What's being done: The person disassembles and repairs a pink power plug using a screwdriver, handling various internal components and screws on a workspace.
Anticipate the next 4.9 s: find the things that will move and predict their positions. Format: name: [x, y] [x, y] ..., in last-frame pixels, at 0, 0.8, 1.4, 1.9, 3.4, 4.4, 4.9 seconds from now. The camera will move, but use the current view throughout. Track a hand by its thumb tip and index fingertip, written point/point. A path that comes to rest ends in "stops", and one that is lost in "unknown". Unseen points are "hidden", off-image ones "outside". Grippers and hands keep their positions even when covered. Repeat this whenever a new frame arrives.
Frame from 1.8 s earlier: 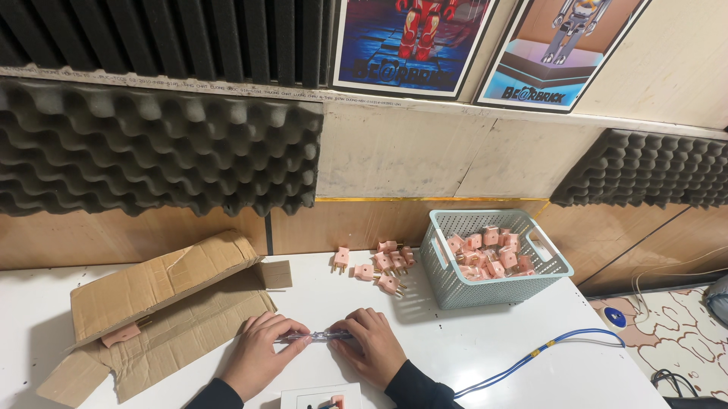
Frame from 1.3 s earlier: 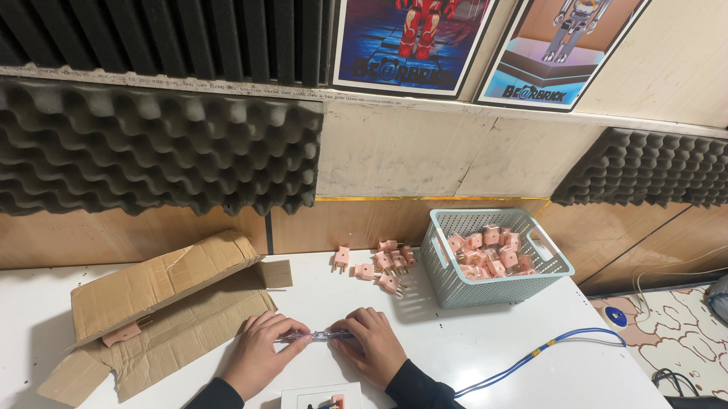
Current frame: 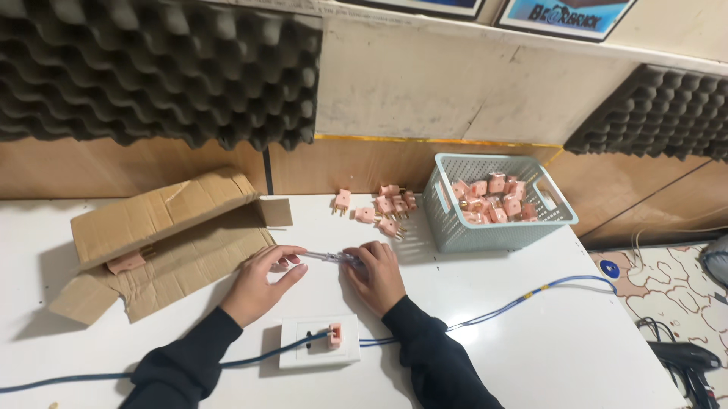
pink power plug with blue cord: [334, 336] [342, 328] [344, 321] [345, 311] [298, 273] [313, 297] [319, 303]
white socket box: [318, 342] [319, 336] [316, 330] [318, 329] [409, 254] stops
left hand: [305, 269]/[303, 253] [308, 364]/[311, 314] [307, 354]/[308, 306] [308, 356]/[309, 307] [254, 286]/[263, 289] [318, 309]/[315, 284] [321, 308]/[317, 291]
right hand: [345, 265]/[346, 253] [333, 356]/[328, 313] [328, 328]/[326, 315] [332, 319]/[329, 316] [405, 276]/[431, 245] [331, 301]/[322, 300] [346, 263]/[352, 255]

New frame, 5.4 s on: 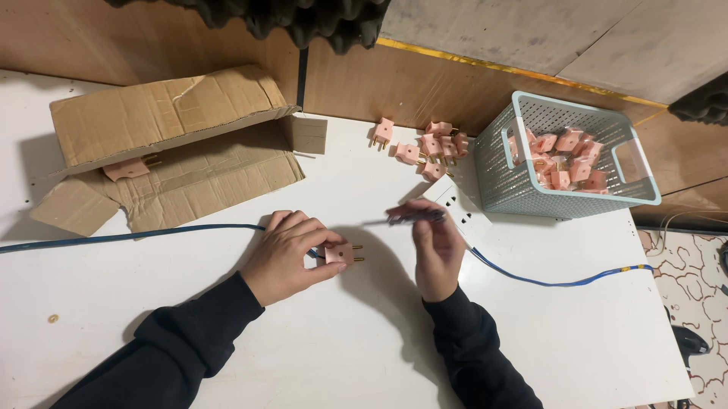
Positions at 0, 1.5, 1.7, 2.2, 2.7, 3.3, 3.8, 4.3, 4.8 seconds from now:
clear-handled tester screwdriver: [407, 218] [350, 239] [357, 238] [358, 243] [357, 245] [359, 245] [361, 243] [363, 243] [403, 220]
left hand: [341, 264]/[337, 244] [345, 268]/[338, 249] [347, 270]/[339, 248] [347, 270]/[340, 248] [347, 270]/[341, 248] [344, 270]/[340, 247] [345, 271]/[340, 246] [344, 269]/[341, 248] [332, 241]/[338, 233]
right hand: [417, 219]/[406, 202] [357, 242]/[352, 208] [358, 239]/[357, 215] [359, 247]/[363, 220] [358, 248]/[361, 225] [372, 245]/[365, 217] [367, 246]/[365, 217] [363, 247]/[368, 216] [420, 214]/[438, 199]

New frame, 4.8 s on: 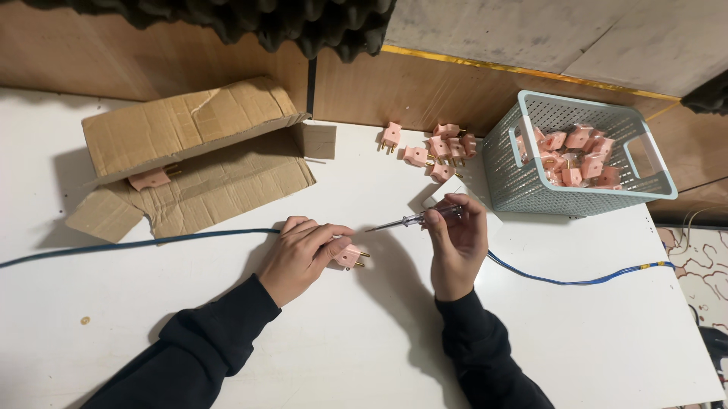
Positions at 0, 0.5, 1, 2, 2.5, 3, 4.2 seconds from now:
clear-handled tester screwdriver: [414, 219] [385, 236] [391, 248] [372, 221] [398, 211] [396, 210] [403, 233]
pink power plug with blue cord: [347, 256] [343, 250] [332, 240] [327, 220] [350, 249] [351, 241] [354, 250]
left hand: [345, 242]/[351, 234] [338, 235]/[345, 230] [320, 218]/[332, 217] [309, 211]/[318, 199] [341, 263]/[335, 258] [318, 241]/[325, 238] [347, 261]/[337, 246]
right hand: [431, 213]/[448, 197] [398, 240]/[396, 227] [403, 249]/[404, 238] [383, 227]/[382, 217] [411, 220]/[411, 213] [408, 220]/[408, 211] [403, 236]/[394, 229]

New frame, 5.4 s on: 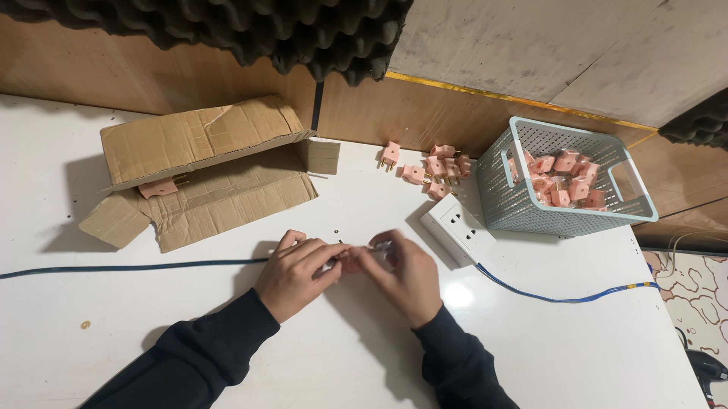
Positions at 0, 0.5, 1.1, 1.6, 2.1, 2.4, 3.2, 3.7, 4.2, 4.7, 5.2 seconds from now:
clear-handled tester screwdriver: [379, 249] [400, 243] [393, 245] [425, 227] [389, 251] [385, 253] [385, 258] [382, 259] stops
pink power plug with blue cord: [348, 260] [343, 241] [348, 246] [354, 266] [356, 273] stops
pink plug cover: hidden [359, 260] [359, 260] [398, 238] [394, 231] stops
left hand: [343, 260]/[349, 248] [332, 241]/[330, 238] [344, 259]/[342, 232] [354, 279]/[356, 254] [361, 287]/[346, 269] [359, 287]/[351, 268] stops
right hand: [354, 254]/[373, 247] [424, 227]/[405, 229] [409, 235]/[398, 235] [428, 221]/[420, 216] [383, 252]/[388, 233] [377, 255]/[382, 237] [377, 261]/[378, 244] [372, 266]/[373, 240] [376, 262]/[372, 249] [382, 258]/[382, 237] [375, 263]/[377, 237]

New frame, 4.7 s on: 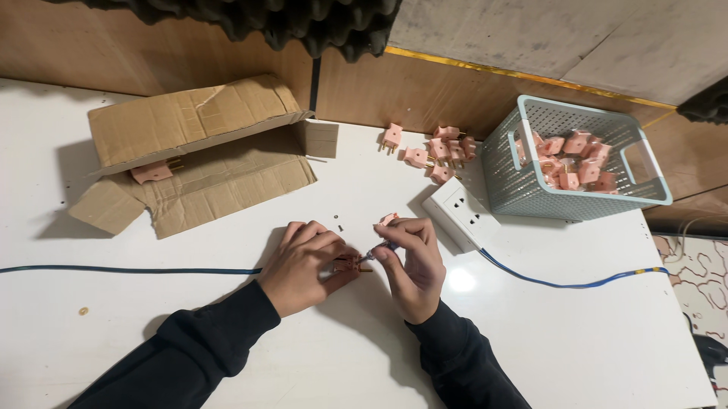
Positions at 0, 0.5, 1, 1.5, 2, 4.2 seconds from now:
clear-handled tester screwdriver: [379, 250] [379, 251] [381, 247] [381, 248] [379, 247] [393, 236]
left hand: [359, 276]/[353, 259] [360, 276]/[354, 260] [361, 276]/[355, 259] [359, 275]/[355, 258] [358, 274]/[354, 257] outside
right hand: [382, 247]/[382, 225] [375, 251]/[377, 225] [378, 248]/[380, 224] [373, 252]/[378, 228] [377, 251]/[380, 219] [398, 232]/[413, 206]

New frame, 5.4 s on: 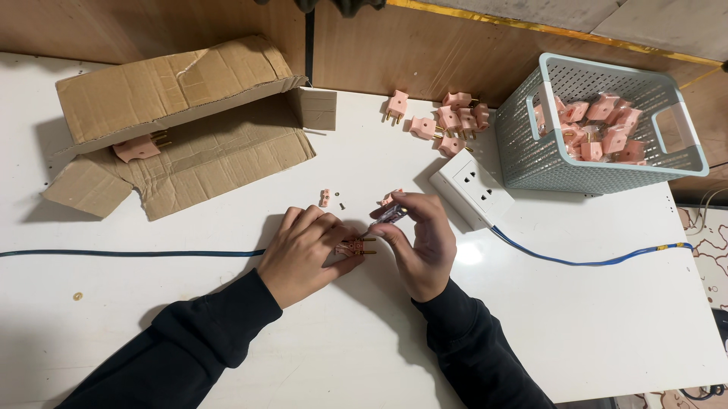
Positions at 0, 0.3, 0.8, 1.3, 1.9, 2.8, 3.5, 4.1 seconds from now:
right hand: [377, 225]/[397, 195] [366, 234]/[384, 207] [376, 233]/[378, 202] [386, 226]/[383, 198] [395, 225]/[391, 196] [395, 223]/[394, 190] [393, 224]/[393, 193] [386, 223]/[392, 188]

